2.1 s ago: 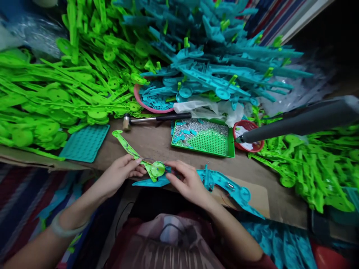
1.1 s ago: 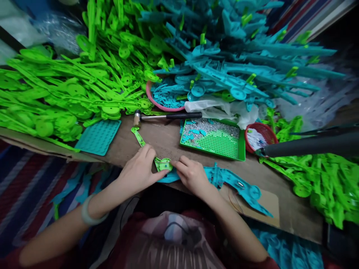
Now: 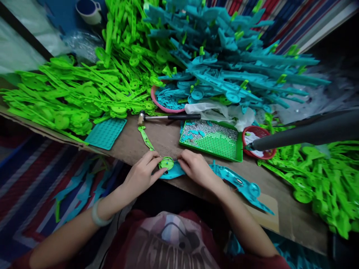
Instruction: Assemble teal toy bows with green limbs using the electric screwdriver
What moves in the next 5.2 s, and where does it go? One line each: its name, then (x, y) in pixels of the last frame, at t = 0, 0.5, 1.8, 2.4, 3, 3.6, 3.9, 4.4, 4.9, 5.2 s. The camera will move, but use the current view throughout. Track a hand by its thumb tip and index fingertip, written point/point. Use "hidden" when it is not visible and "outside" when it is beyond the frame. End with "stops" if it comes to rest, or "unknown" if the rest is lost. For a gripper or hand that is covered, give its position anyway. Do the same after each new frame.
teal toy bow body: (215, 172) (216, 173) (217, 172) (213, 172) (217, 174) (217, 173) (208, 175) (211, 176) (211, 177) (228, 180)
green limb base half: (151, 148) (153, 149) (154, 148) (153, 153) (153, 153) (155, 154) stops
left hand: (164, 168)/(165, 161) (165, 169)/(166, 165) (176, 168)/(168, 163) (170, 171)/(171, 170) (173, 171)/(175, 170) (181, 183)/(179, 172) (181, 177)/(183, 171) (184, 176)/(185, 178) (186, 176)/(188, 177) (187, 177)/(191, 175)
right hand: (179, 161)/(177, 163) (179, 163)/(178, 167) (181, 164)/(178, 167) (179, 166)/(176, 170) (186, 169)/(180, 172) (186, 168)/(183, 170) (200, 172)/(195, 174) (198, 169)/(194, 172) (198, 175)/(194, 173) (199, 179)/(196, 178)

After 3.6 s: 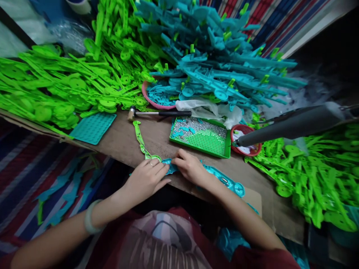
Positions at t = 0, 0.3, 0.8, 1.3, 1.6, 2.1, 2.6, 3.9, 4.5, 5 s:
teal toy bow body: (205, 169) (197, 171) (200, 172) (200, 172) (218, 176) (205, 175) (202, 175) (199, 169) (203, 170) (198, 168)
green limb base half: (143, 149) (143, 148) (146, 147) (146, 147) (145, 149) (147, 148) (147, 148) (149, 155) (151, 157) (152, 157)
left hand: (169, 178)/(168, 168) (170, 173)/(172, 167) (173, 172)/(174, 173) (175, 172)/(177, 173) (177, 173)/(180, 171) (177, 167)/(184, 168) (176, 184)/(186, 173) (145, 149)/(143, 150) (144, 132)/(139, 135) (102, 36)/(98, 34)
right hand: (176, 164)/(172, 166) (189, 167)/(184, 170) (187, 164)/(184, 168) (187, 171)/(183, 169) (188, 175)/(185, 174) unknown

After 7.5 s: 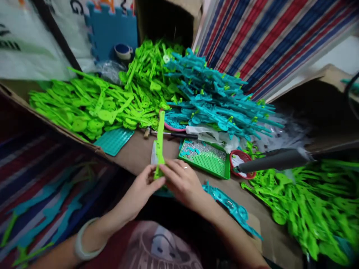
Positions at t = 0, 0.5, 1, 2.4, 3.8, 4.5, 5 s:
teal toy bow body: (209, 191) (205, 194) (215, 195) (224, 214) stops
green limb cover half: (160, 148) (159, 170) (160, 167) (165, 166) (169, 164) (167, 165) (167, 175)
left hand: (161, 178)/(160, 173) (162, 193)/(161, 174) (161, 193)/(168, 182) (164, 196)/(168, 183) (160, 178)/(169, 171) (173, 201)/(170, 172) (166, 191)/(170, 173)
right hand: (166, 179)/(158, 166) (167, 192)/(159, 180) (172, 195)/(165, 183) (170, 172)/(170, 167) (166, 182)/(166, 171) (181, 132)/(185, 147) (152, 124)/(157, 139)

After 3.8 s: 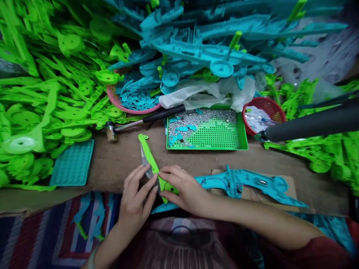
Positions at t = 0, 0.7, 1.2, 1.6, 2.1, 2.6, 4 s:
green limb cover half: (155, 169) (155, 168) (163, 178) (156, 175) (169, 174) stops
gray electric screwdriver: (317, 126) (317, 126) (317, 126) (317, 126) (324, 119) (270, 94) (174, 117)
left hand: (153, 187)/(159, 176) (179, 204)/(162, 174) (168, 194)/(165, 174) (168, 199)/(164, 179) (184, 201)/(179, 179) (196, 207)/(188, 184) (193, 215)/(187, 194)
right hand: (160, 194)/(155, 178) (122, 139)/(153, 156) (91, 126)/(117, 144) (131, 87)/(162, 136) (281, 139)/(259, 106) (237, 99)/(235, 96) (138, 142)/(143, 135)

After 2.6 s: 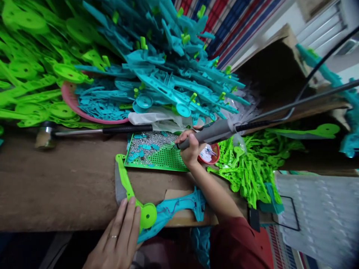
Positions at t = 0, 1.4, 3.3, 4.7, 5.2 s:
gray electric screwdriver: (210, 135) (131, 137) (162, 208) outside outside
left hand: (142, 235)/(139, 208) (137, 246)/(135, 219) (120, 246)/(127, 215) (125, 235)/(139, 214) (120, 232)/(133, 214)
right hand: (191, 134)/(190, 131) (89, 156)/(99, 148) (106, 218)/(116, 180) outside/(135, 265) unknown

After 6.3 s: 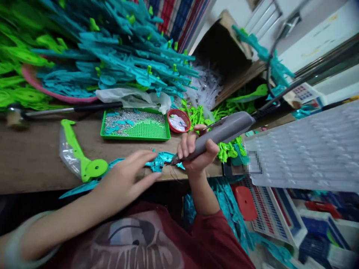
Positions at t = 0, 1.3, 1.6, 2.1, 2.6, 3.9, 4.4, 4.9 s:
teal toy bow body: (157, 161) (151, 166) (149, 168) stops
gray electric screwdriver: (219, 134) (190, 115) stops
green limb half with hooked tip: hidden hidden hidden hidden hidden (209, 135) (180, 162) (164, 176)
left hand: (156, 176)/(158, 160) (155, 177)/(155, 155) (154, 179)/(153, 159) (172, 174)/(175, 166) (180, 166)/(174, 172) (207, 144)/(206, 137) (177, 173)/(185, 152) unknown
right hand: (209, 139)/(196, 128) (206, 196)/(199, 187) (271, 201)/(247, 200) (178, 187)/(182, 174) (176, 172)/(182, 150) (214, 155)/(208, 155) (195, 153)/(193, 146) (162, 159)/(160, 159)

